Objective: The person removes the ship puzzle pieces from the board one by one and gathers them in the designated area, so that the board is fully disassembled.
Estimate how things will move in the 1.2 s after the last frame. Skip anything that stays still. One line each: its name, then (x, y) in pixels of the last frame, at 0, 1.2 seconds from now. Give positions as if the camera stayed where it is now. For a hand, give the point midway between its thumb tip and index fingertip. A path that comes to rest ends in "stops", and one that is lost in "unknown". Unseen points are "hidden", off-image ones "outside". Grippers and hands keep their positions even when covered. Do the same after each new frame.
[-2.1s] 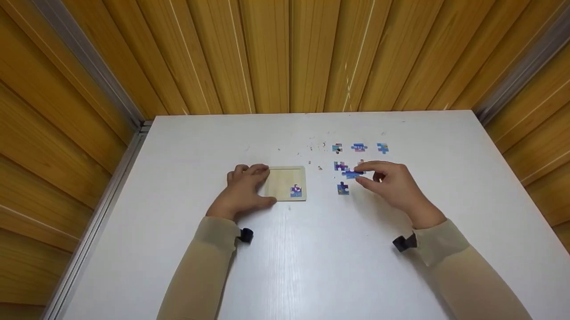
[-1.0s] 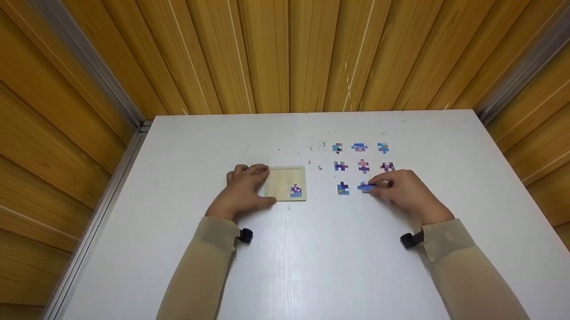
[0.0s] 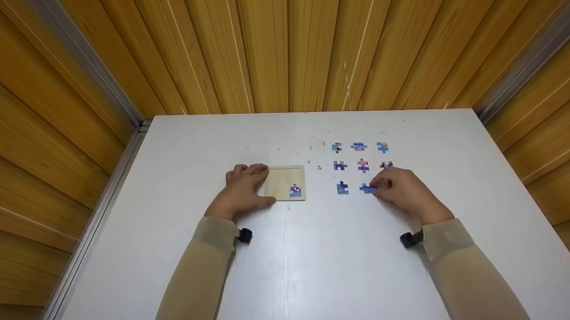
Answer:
right hand: (377, 192) (360, 175)

